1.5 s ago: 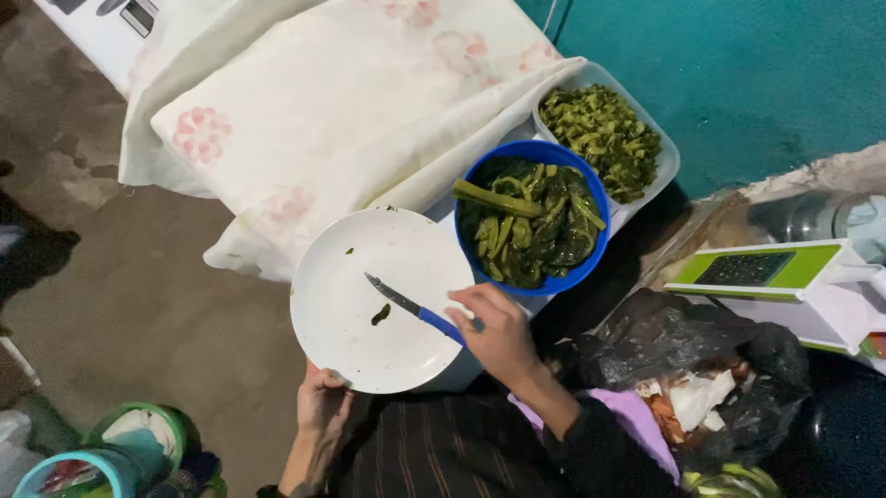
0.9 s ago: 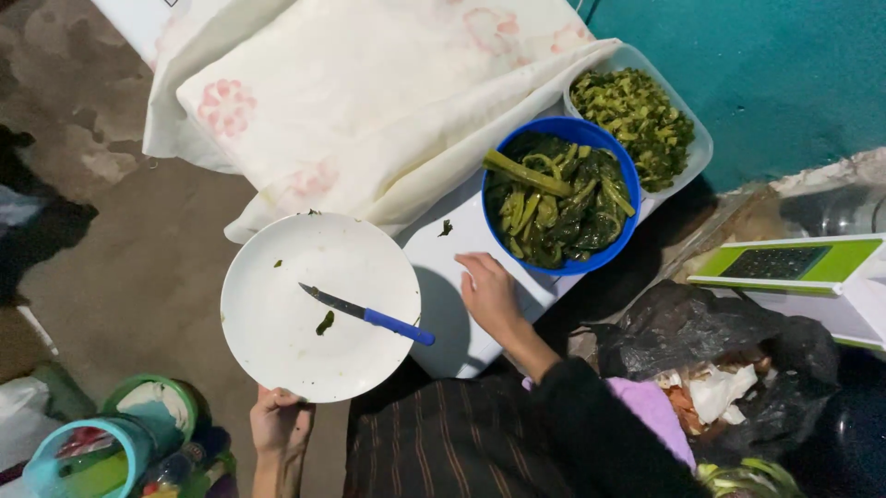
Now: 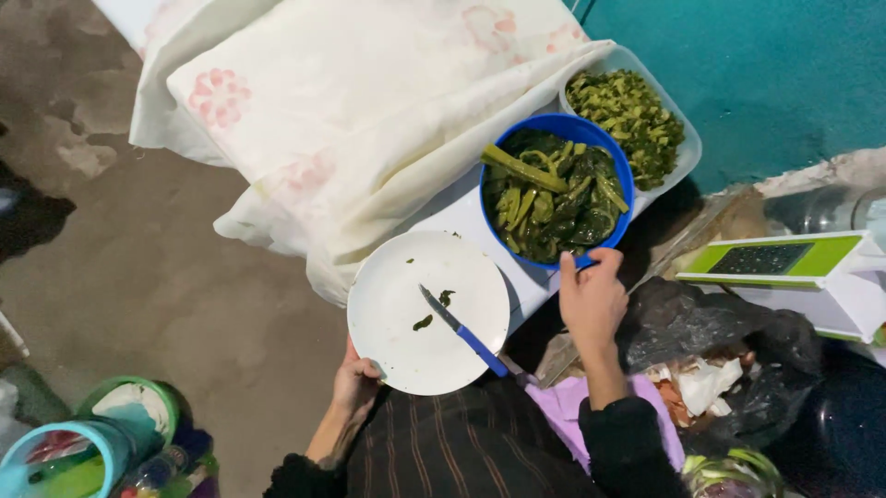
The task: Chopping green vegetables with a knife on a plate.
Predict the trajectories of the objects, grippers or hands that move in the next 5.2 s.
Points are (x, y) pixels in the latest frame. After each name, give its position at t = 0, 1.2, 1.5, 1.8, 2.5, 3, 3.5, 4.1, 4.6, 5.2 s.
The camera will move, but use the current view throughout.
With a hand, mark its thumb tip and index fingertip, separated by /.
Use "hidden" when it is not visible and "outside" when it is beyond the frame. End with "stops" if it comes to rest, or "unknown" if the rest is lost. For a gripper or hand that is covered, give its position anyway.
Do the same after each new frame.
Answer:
white round plate: (428, 313) (458, 288) (457, 287) (466, 286) stops
blue-handled knife: (462, 331) (485, 307) (484, 306) (492, 304) stops
bunch of cooked leafy greens: (569, 191) (569, 191) (573, 151) (562, 155) (585, 148) (593, 156) (586, 156) (588, 158) (597, 152) (669, 104)
small dark green leaf scrap: (446, 297) (480, 276) (479, 275) (494, 269) stops
left hand: (373, 372)/(362, 317) (411, 313)/(397, 275) (410, 303)/(390, 271) (460, 273)/(439, 224) (521, 220)/(496, 180) (584, 210)/(572, 131) (588, 187)/(565, 146) (580, 193)/(566, 145) (556, 185)/(548, 158) (599, 196)/(582, 126)
right hand: (561, 258)/(580, 255) (555, 181)/(561, 152) (551, 175)/(607, 116) (558, 166)/(583, 124) (592, 150)/(606, 120) (587, 153)/(618, 125) (592, 182)/(592, 132) (605, 186)/(602, 159) (630, 167)/(635, 142) (711, 108)/(714, 76)

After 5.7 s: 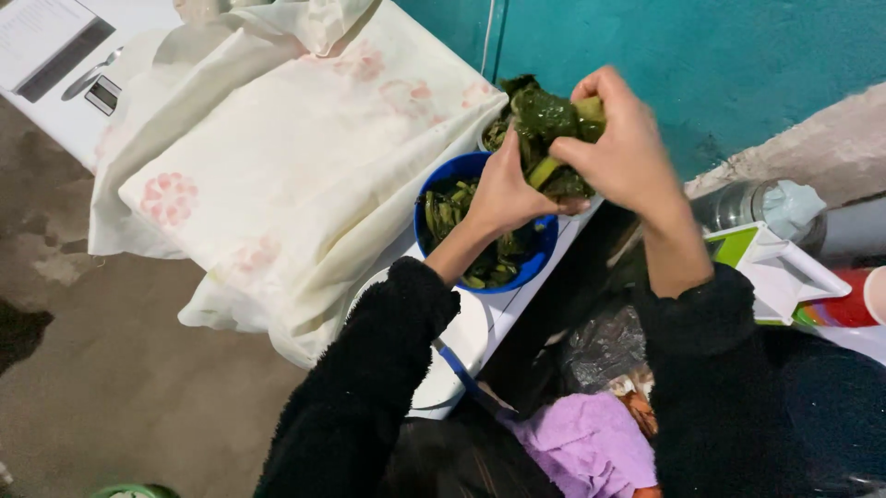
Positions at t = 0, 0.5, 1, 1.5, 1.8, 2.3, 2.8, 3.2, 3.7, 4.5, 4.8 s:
bunch of cooked leafy greens: (551, 136) (522, 181) (501, 202) (508, 138) (512, 85) (531, 80) (504, 127) (515, 187) (503, 172) (518, 211) (515, 211)
left hand: (588, 209)/(551, 109) (537, 229)/(534, 210) (525, 218)/(510, 158) (522, 148)/(487, 92) (534, 79)/(501, 21) (561, 61)/(538, 20) (514, 138)/(481, 65) (530, 211)/(511, 141) (520, 171)/(495, 134) (527, 222)/(508, 183) (514, 238)/(507, 178)
right hand: (556, 142)/(582, 101) (495, 204)/(495, 115) (504, 160)/(523, 143) (493, 232)/(488, 230) (503, 225)/(504, 234) (480, 234)/(481, 200) (535, 185)/(508, 178) (537, 166)/(509, 166) (544, 190)/(510, 184) (580, 169)/(513, 175) (569, 136)/(509, 171)

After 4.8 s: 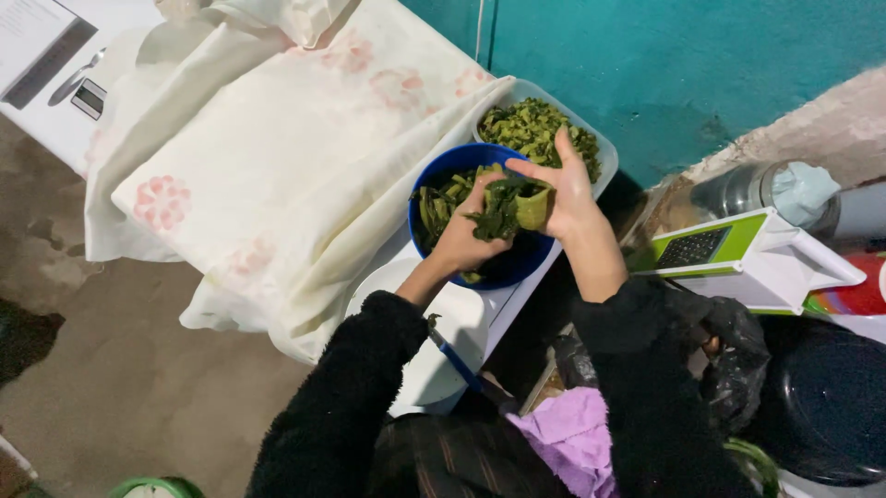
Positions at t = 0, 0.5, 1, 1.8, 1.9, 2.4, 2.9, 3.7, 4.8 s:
bunch of cooked leafy greens: (512, 209) (481, 181) (483, 171) (494, 169) (507, 188) (505, 198) (502, 194) (499, 195) (494, 196)
left hand: (512, 238)/(503, 175) (502, 209)/(481, 156) (500, 207)/(472, 139) (525, 177)/(518, 167) (541, 199)/(518, 160) (531, 207)/(512, 176) (523, 196)/(507, 167) (518, 196)/(503, 172) (519, 203)/(501, 177)
right hand: (567, 128)/(505, 165) (545, 144)/(510, 146) (512, 175)/(507, 154) (548, 174)/(505, 166) (544, 168)/(508, 167) (518, 179)/(497, 175) (507, 189)/(491, 183) (511, 194)/(490, 184) (499, 198)/(483, 189)

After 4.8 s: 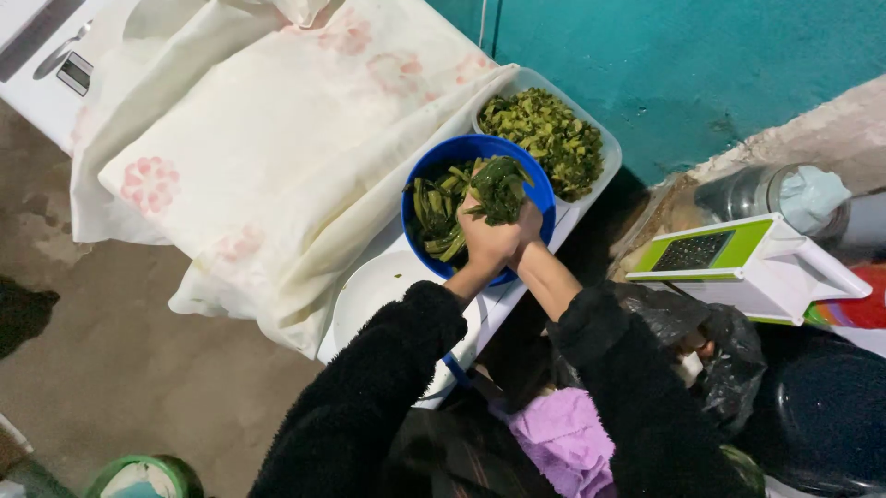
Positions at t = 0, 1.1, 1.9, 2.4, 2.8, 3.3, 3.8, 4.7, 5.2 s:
bunch of cooked leafy greens: (498, 191) (482, 177) (516, 171) (510, 175) (514, 188) (512, 195) (513, 210) (513, 220) (516, 222)
left hand: (524, 200)/(506, 173) (514, 184)/(491, 168) (538, 213)/(494, 145) (530, 192)/(535, 166) (523, 192)/(537, 165) (537, 176)/(560, 157) (535, 172)/(521, 181) (523, 164)/(515, 177) (517, 162)/(511, 180)
right hand: (504, 193)/(488, 184) (519, 178)/(489, 173) (508, 191)/(504, 162) (502, 233)/(487, 194) (508, 229)/(495, 194) (530, 201)/(492, 204) (498, 226)/(485, 204) (490, 221)/(479, 197) (491, 227)/(483, 220)

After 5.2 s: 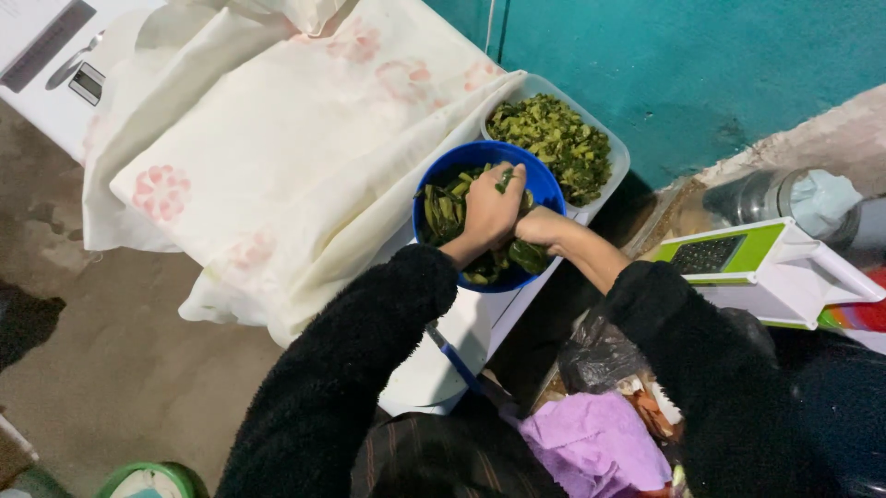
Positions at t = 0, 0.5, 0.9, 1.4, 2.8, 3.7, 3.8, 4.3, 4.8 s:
bunch of cooked leafy greens: (521, 225) (520, 227) (521, 228) (522, 229) (516, 193) (538, 189) (536, 191) (535, 180) (534, 179)
left hand: (522, 166)/(516, 184) (519, 167)/(517, 178) (515, 169)/(515, 171) (510, 167)/(506, 175) (533, 177)/(526, 160) (551, 201)/(522, 153) (551, 206)/(532, 158) (553, 192)/(524, 157) (555, 189)/(520, 155)
right hand: (495, 230)/(487, 223) (504, 239)/(494, 230) (504, 236)/(500, 233) (505, 244)/(496, 232) (511, 216)/(497, 190) (551, 177)/(524, 170) (542, 181)/(517, 173) (542, 177)/(517, 178) (535, 179)/(511, 177)

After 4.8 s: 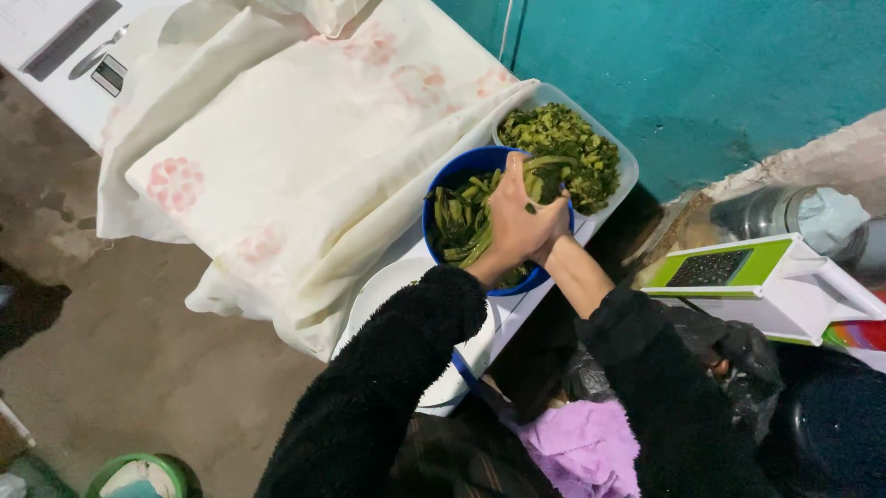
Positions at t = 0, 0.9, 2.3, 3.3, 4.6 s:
bunch of cooked leafy greens: (544, 184) (547, 176) (553, 163) (499, 178) (530, 198)
left hand: (566, 193)/(533, 158) (571, 186)/(535, 150) (578, 172)/(539, 124) (464, 152)/(460, 135) (562, 208)/(528, 174)
right hand: (544, 184)/(520, 182) (543, 180)/(511, 182) (550, 174)/(514, 175) (563, 191)/(522, 185) (553, 163)/(512, 161)

